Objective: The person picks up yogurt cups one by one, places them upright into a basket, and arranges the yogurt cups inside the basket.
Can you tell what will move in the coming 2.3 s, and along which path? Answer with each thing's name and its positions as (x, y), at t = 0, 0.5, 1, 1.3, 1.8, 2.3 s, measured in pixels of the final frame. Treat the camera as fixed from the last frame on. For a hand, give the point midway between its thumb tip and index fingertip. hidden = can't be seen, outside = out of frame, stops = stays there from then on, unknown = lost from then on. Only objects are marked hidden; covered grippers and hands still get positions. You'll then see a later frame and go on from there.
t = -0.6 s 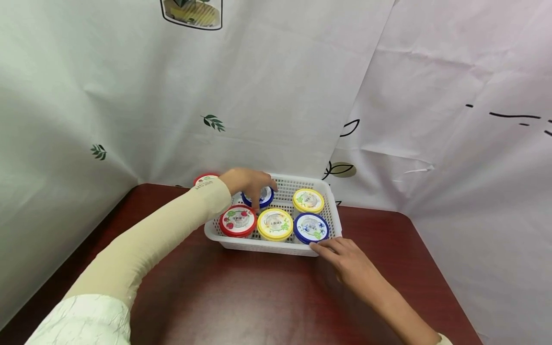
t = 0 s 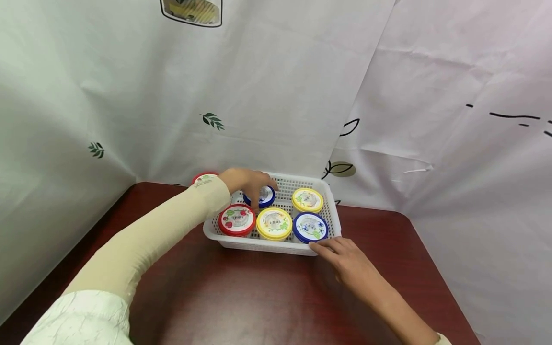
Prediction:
yogurt cup with blue lid: (260, 197) (264, 198) (267, 198) (271, 198) stops

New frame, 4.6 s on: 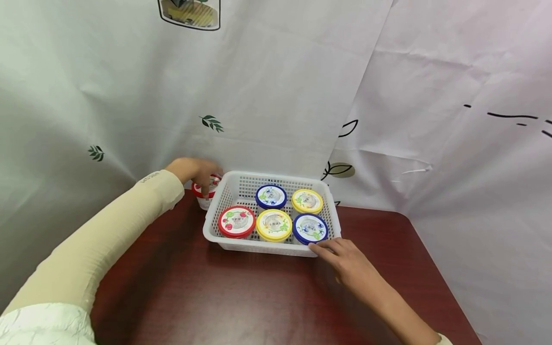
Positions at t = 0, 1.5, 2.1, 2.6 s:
yogurt cup with red lid: (206, 191) (201, 195) (195, 193) (194, 186)

